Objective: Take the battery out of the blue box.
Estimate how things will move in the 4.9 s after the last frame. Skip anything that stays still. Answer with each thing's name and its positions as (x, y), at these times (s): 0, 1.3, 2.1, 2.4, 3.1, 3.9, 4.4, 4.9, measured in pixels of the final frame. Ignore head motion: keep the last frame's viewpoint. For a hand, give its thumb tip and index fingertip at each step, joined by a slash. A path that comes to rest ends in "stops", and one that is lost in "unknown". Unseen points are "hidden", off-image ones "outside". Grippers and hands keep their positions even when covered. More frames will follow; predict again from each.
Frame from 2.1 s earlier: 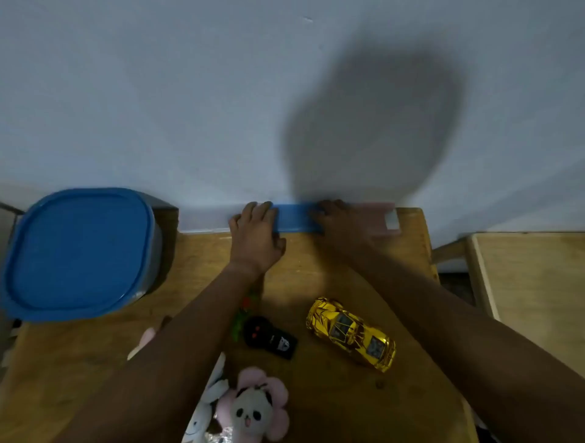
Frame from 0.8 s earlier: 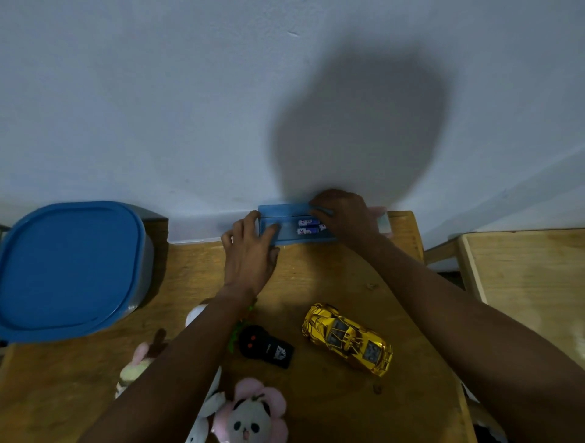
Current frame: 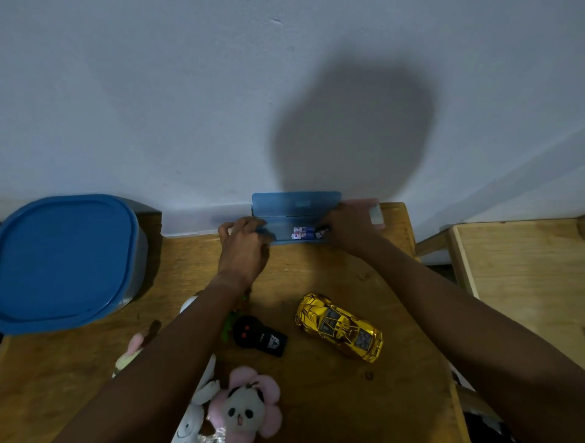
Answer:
bunch of blue and white batteries: (306, 233) (296, 231) (307, 264) stops
left hand: (265, 247)/(271, 238) (268, 243)/(270, 239) (273, 241)/(271, 242) (272, 240)/(270, 242) (274, 242)/(269, 232) (273, 237)/(266, 222) (272, 228)/(267, 213) (228, 242)/(209, 211)
right hand: (329, 231)/(320, 228) (305, 230)/(309, 224) (308, 264)/(311, 258) (309, 266)/(307, 252) (326, 218)/(318, 193) (320, 226)/(313, 217) (319, 227)/(314, 219) (262, 236)/(259, 221)

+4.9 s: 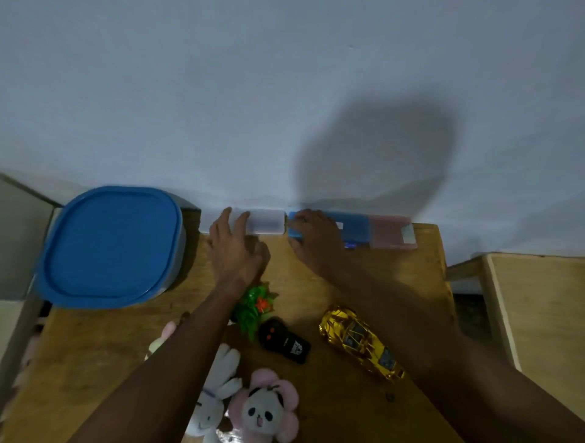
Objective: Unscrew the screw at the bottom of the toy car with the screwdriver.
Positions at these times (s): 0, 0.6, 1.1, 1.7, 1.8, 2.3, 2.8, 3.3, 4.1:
clear plastic case: (243, 222) (218, 223) (234, 224) (234, 224) (234, 224) (243, 229) (247, 237) stops
black-handled screwdriver: hidden hidden (251, 228) (249, 228) (250, 230) (318, 252) (401, 331) (410, 366) (425, 360)
gold toy car: (360, 343) (360, 343) (360, 343) (360, 343) (360, 343) (360, 343) (369, 347) (372, 359) (345, 333)
left hand: (260, 245)/(245, 213) (226, 237)/(197, 217) (219, 239)/(209, 221) (223, 242)/(217, 234) (221, 243)/(219, 237) (267, 257)/(253, 233) (368, 330)/(332, 313) (396, 360)/(351, 311) (342, 332)/(363, 312)
right hand: (292, 243)/(290, 227) (256, 242)/(262, 235) (252, 207)/(258, 210) (264, 229)/(266, 231) (267, 230)/(265, 232) (311, 259)/(322, 259) (388, 333)/(389, 339) (397, 360)/(394, 369) (400, 346)/(388, 331)

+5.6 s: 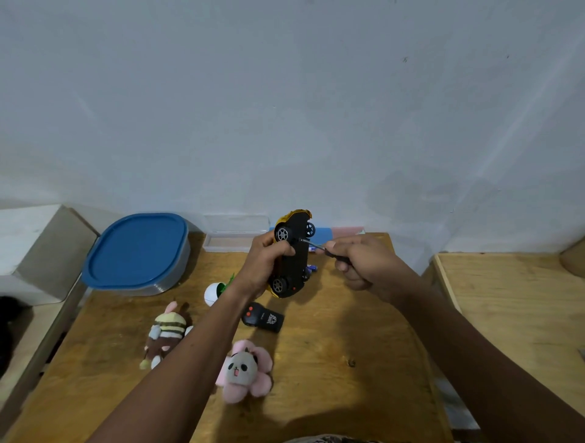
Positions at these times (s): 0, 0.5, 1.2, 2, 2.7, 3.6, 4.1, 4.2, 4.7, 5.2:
black-handled screwdriver: (329, 252) (328, 247) (326, 246) (327, 273) (319, 277) (329, 276) (324, 282) (324, 283) (327, 281) (330, 282)
gold toy car: (291, 253) (292, 256) (290, 255) (296, 294) (293, 298) (294, 300) stops
black battery cover: (294, 258) (295, 259) (294, 258) (298, 294) (296, 298) (296, 300) stops
left hand: (295, 252)/(299, 246) (291, 247)/(306, 249) (293, 246)/(301, 246) (295, 277)/(306, 283) (294, 279)/(303, 281) (295, 281)/(304, 286) stops
right hand: (330, 244)/(317, 253) (322, 246)/(314, 246) (326, 242)/(308, 235) (321, 275)/(323, 271) (314, 264)/(334, 276) (317, 273)/(319, 267) (321, 268)/(326, 276) (320, 273)/(323, 278) (319, 282)/(330, 287) (321, 285)/(321, 284)

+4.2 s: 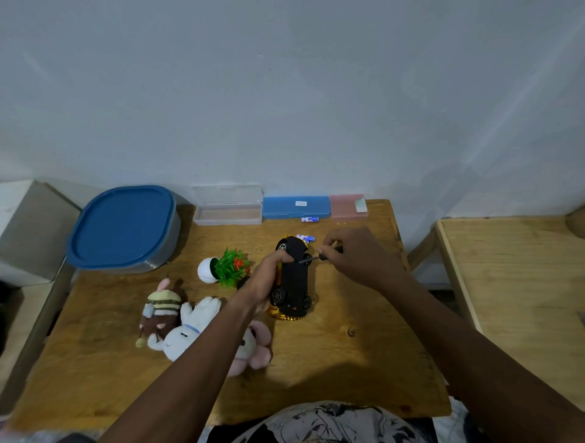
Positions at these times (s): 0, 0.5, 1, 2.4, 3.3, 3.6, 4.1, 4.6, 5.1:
black-handled screwdriver: (322, 257) (325, 255) (328, 256) (331, 280) (324, 260) (319, 261) (331, 270) (336, 280) (338, 282)
gold toy car: (292, 278) (291, 277) (293, 277) (301, 290) (300, 284) (299, 283) (287, 278) (286, 281) (286, 284)
black battery cover: (294, 277) (294, 277) (295, 277) (303, 291) (300, 283) (300, 283) (289, 278) (288, 281) (288, 284)
left hand: (291, 259)/(302, 263) (292, 258)/(302, 263) (295, 257)/(304, 262) (304, 268)/(312, 278) (291, 265)/(315, 270) (291, 264)/(311, 268) (280, 262)/(295, 261) (278, 265)/(293, 264) (276, 269)/(295, 268)
right hand: (318, 247)/(321, 252) (316, 256)/(328, 261) (319, 260)/(319, 258) (324, 282)/(316, 274) (314, 266)/(310, 259) (307, 265)/(305, 265) (321, 273)/(325, 282) (327, 282)/(329, 288) (331, 289)/(335, 284)

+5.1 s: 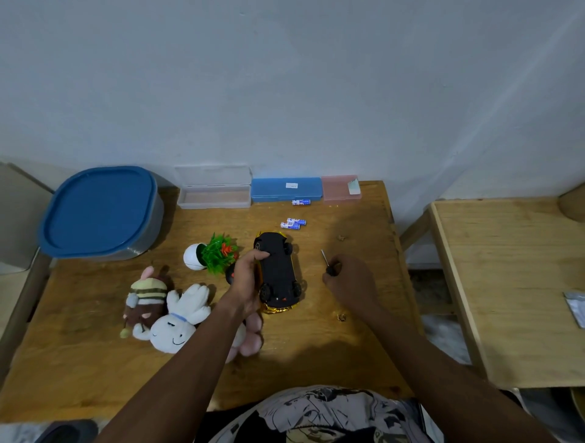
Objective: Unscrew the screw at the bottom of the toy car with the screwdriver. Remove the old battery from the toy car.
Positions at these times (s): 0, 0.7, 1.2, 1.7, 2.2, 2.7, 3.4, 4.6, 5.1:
black-handled screwdriver: (330, 268) hidden hidden (336, 294) stops
gold toy car: (277, 271) (282, 270) (274, 258) (251, 258) (263, 262) (283, 259) (284, 246) (286, 255) (286, 264)
black battery cover: (279, 271) (283, 266) (293, 266) (290, 261) (295, 271) stops
three blue and white batteries: hidden hidden (274, 256) (251, 256) (263, 261) (283, 257) (285, 246) (284, 255) (289, 262)
left hand: (267, 256)/(286, 254) (268, 254)/(289, 252) (260, 242)/(282, 245) (245, 250)/(260, 243) (254, 253)/(272, 249) (267, 244)/(293, 243) (274, 239)/(291, 230) (274, 233)/(298, 239) (282, 235)/(306, 249)
right hand: (323, 275)/(327, 269) (278, 281)/(278, 245) (284, 276)/(293, 266) (295, 256)/(292, 248) (294, 256)/(296, 245) (288, 262)/(285, 242) (289, 247)/(294, 234) (293, 248)/(286, 242) (289, 259)/(276, 250)

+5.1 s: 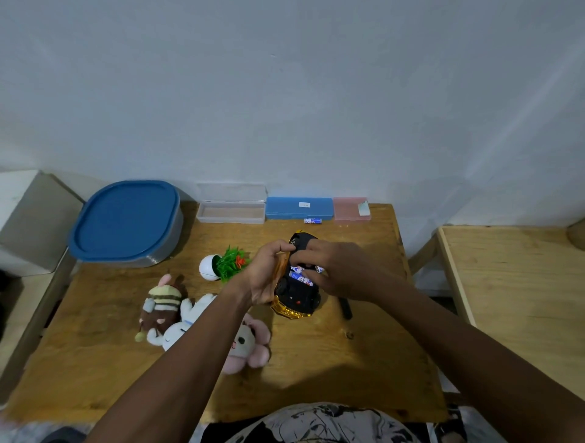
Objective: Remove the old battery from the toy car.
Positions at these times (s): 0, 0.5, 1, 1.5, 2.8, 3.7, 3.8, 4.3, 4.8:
gold toy car: (298, 277) (297, 278) (290, 270) (296, 275) (289, 248) (290, 250) (290, 250) (302, 294) (299, 310)
three blue and white batteries: (302, 274) (301, 275) (293, 268) (298, 272) (302, 255) (298, 260) (298, 260) (348, 260) (342, 283)
left hand: (295, 248)/(317, 263) (295, 250)/(316, 263) (286, 243)/(309, 258) (293, 246)/(313, 263) (281, 236)/(296, 235) (285, 241)/(295, 231) (285, 241)/(295, 231) (304, 278)/(304, 277) (299, 298)/(292, 291)
right hand: (302, 271)/(289, 262) (302, 272)/(289, 265) (298, 271)/(284, 257) (302, 270)/(284, 259) (311, 247)/(302, 249) (303, 247)/(309, 258) (303, 249)/(310, 257) (338, 254)/(335, 254) (331, 271)/(330, 270)

